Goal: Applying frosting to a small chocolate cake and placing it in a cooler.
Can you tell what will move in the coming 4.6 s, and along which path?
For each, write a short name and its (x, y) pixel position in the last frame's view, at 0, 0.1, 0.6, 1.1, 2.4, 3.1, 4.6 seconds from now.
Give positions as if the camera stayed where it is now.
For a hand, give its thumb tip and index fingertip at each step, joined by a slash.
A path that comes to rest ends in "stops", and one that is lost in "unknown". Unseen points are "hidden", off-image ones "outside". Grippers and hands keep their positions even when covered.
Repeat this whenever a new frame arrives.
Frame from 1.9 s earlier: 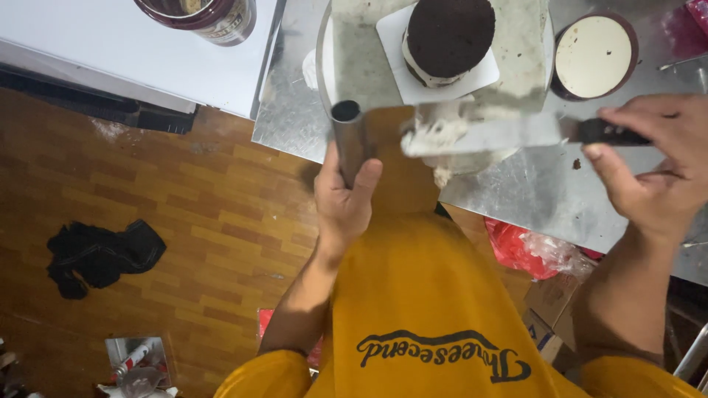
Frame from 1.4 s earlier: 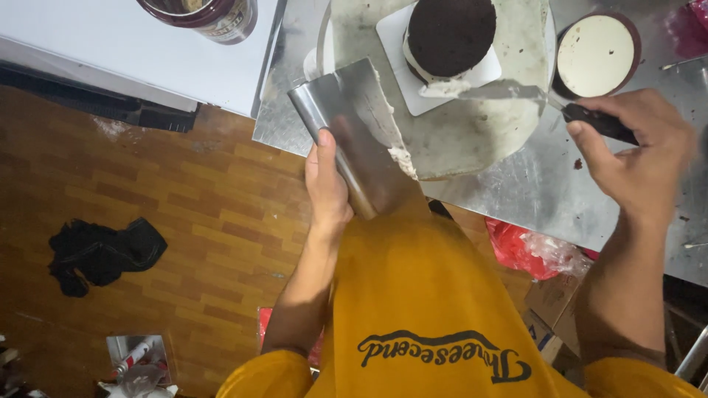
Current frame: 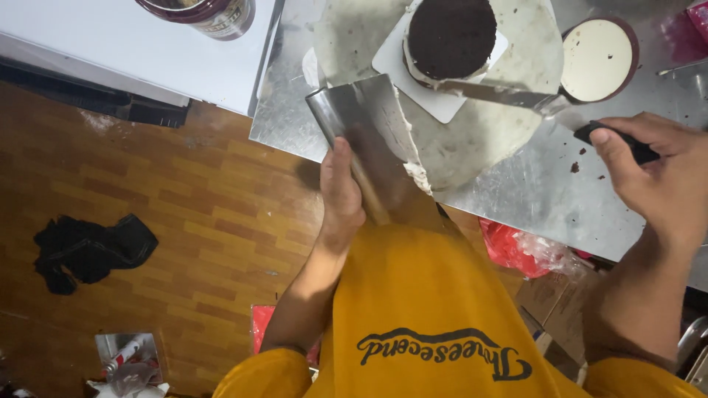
metal bench scraper: (374, 149) (372, 149) (367, 145) (350, 114) (362, 140) (373, 143) (372, 150)
offset spatula with black handle: (550, 105) (545, 110) (585, 83) (556, 54) (520, 105) (535, 96) (532, 123)
left hand: (338, 142)/(365, 129) (335, 142)/(363, 125) (332, 140)/(358, 125) (312, 111)/(337, 100) (325, 133)/(356, 118) (335, 138)/(371, 138) (336, 142)/(361, 140)
right hand: (596, 132)/(599, 126) (588, 133)/(593, 125) (637, 123)/(643, 113) (616, 72)/(629, 53) (564, 127)/(576, 118) (577, 126)/(589, 107) (572, 147)/(581, 141)

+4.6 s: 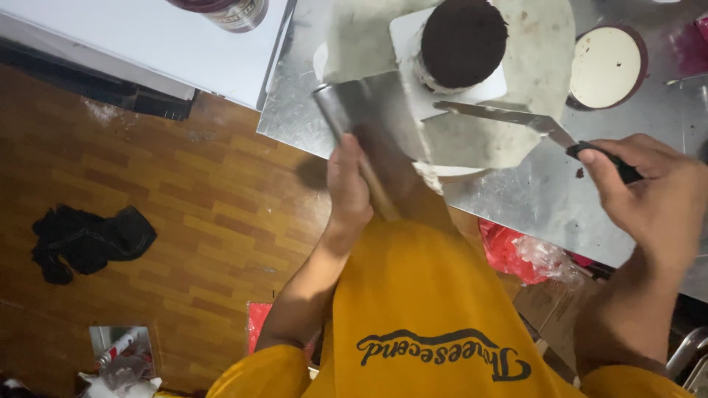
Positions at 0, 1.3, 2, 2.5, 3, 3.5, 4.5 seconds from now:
metal bench scraper: (383, 146) (382, 141) (382, 128) (409, 168) (388, 135) (378, 132) (484, 184)
offset spatula with black handle: (544, 125) (531, 117) (523, 192) (535, 148) (553, 96) (552, 89) (610, 186)
left hand: (347, 137)/(372, 136) (343, 137)/(370, 122) (351, 138)/(361, 121) (379, 165)/(379, 138) (348, 130)/(369, 113) (338, 126)/(363, 116) (453, 143)/(470, 161)
right hand: (584, 150)/(593, 144) (562, 150)/(576, 137) (560, 209)/(580, 182) (560, 168)/(588, 148) (592, 127)/(600, 109) (591, 118)/(614, 106) (634, 214)/(646, 185)

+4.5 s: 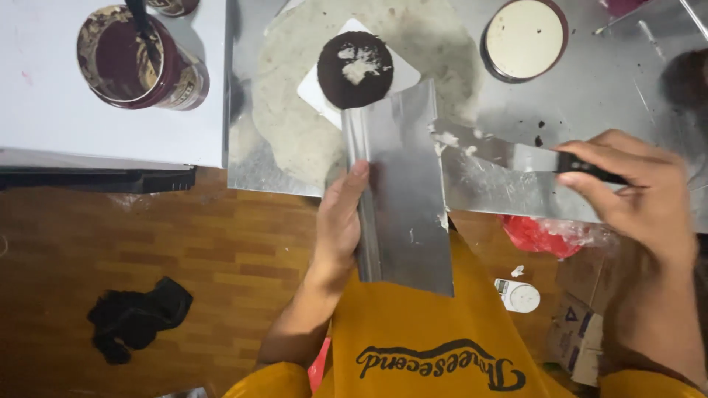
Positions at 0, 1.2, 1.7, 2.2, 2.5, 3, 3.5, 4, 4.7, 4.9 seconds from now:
metal bench scraper: (400, 190) (526, 157) (604, 116) (479, 78) (464, 77) (456, 78) (456, 96) (455, 119) (441, 112) (437, 109)
offset spatula with black handle: (529, 158) (560, 135) stops
small chocolate cake on white square board: (355, 72) (355, 72) (355, 72) (355, 72) (355, 72) (363, 79) (368, 81) (376, 79) (372, 73) (379, 70)
left hand: (358, 163)/(385, 173) (467, 190)/(472, 173) (500, 376)/(497, 346) outside/(437, 396) (269, 187)/(261, 169) (276, 145)/(255, 125) (299, 169)/(301, 177) (333, 180)/(335, 199) (319, 182)/(326, 177) (335, 185)/(336, 210)
right hand: (559, 178)/(559, 148) (531, 178)/(563, 134) (593, 164)/(599, 156) (464, 136)/(491, 118) (455, 133)/(470, 125) (446, 135)/(460, 120) (444, 153)/(458, 137) (437, 170)/(465, 139) (422, 170)/(451, 138) (420, 169)/(449, 136)

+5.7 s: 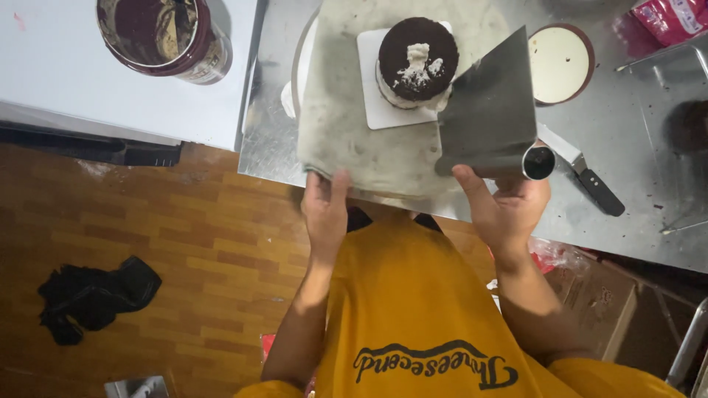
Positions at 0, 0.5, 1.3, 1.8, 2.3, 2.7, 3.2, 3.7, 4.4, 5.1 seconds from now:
metal bench scraper: (490, 113) (475, 118) (463, 127) (472, 127) (493, 112) (544, 97) (600, 107) (523, 97) (502, 112) (492, 120)
small chocolate cake on white square board: (417, 63) (412, 66) (404, 70) (409, 76) (410, 79) (411, 79) (411, 79) (410, 78) (417, 77) (424, 70)
left hand: (347, 170)/(342, 163) (369, 183)/(364, 185) (352, 185)/(355, 189) (360, 186)/(359, 176) (349, 179)/(345, 162) (352, 184)/(331, 176) (475, 230)/(489, 197) (314, 145)/(287, 122) (344, 174)/(342, 183) (355, 176)/(347, 162)
right hand: (458, 171)/(487, 148) (442, 177)/(481, 145) (434, 185)/(470, 163) (441, 184)/(480, 160) (468, 175)/(499, 146) (520, 150)/(560, 135) (635, 146)/(649, 136) (504, 145)/(549, 126) (473, 171)/(512, 149) (461, 181)/(501, 167)

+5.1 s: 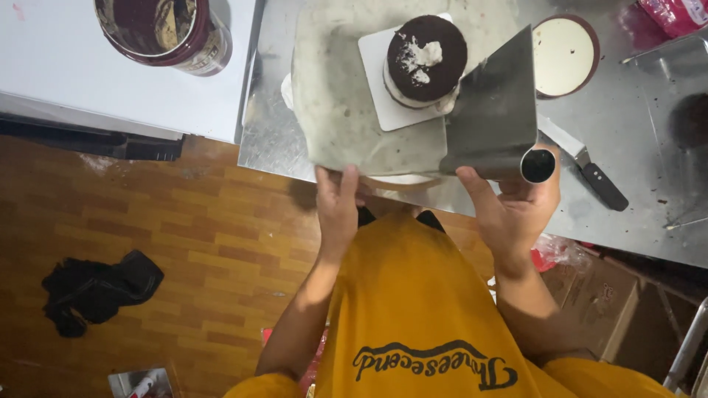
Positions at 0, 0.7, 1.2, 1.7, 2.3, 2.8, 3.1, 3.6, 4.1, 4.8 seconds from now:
metal bench scraper: (493, 111) (488, 111) (487, 106) (470, 117) (470, 120) (466, 129) (469, 131) (477, 132) (484, 132) (477, 130)
small chocolate cake on white square board: (425, 62) (423, 55) (419, 55) (410, 56) (408, 61) (407, 69) (413, 71) (421, 70) (425, 68) (428, 59)
left hand: (355, 169)/(347, 155) (356, 172)/(346, 166) (372, 183)/(370, 182) (349, 171)/(353, 172) (367, 181)/(367, 181) (356, 174)/(361, 170) (359, 171)/(358, 162) (372, 183)/(362, 168) (365, 176)/(368, 173) (379, 185)/(384, 191)
right hand: (461, 173)/(502, 159) (458, 171)/(500, 151) (454, 166)/(492, 147) (442, 175)/(481, 152) (440, 180)/(479, 155) (440, 185)/(480, 160) (443, 190)/(483, 165) (446, 190)/(488, 165) (454, 188)/(492, 172) (449, 185)/(489, 164)

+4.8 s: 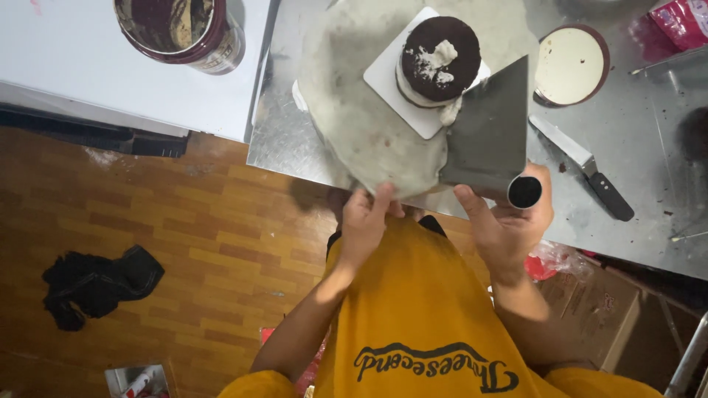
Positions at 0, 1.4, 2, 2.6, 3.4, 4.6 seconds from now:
metal bench scraper: (489, 135) (476, 125) (480, 136) (488, 141) (484, 136) (376, 176)
small chocolate cake on white square board: (439, 62) (423, 60) (422, 70) (433, 72) (440, 63) (434, 59)
left hand: (387, 187)/(391, 193) (378, 183)/(384, 190) (369, 178)/(378, 173) (384, 182)/(392, 176) (370, 180)/(372, 169) (311, 162)/(345, 135)
right hand: (459, 189)/(500, 169) (445, 183)/(484, 164) (450, 194)/(488, 183) (456, 195)/(499, 173) (451, 192)/(494, 168) (593, 175)/(611, 154)

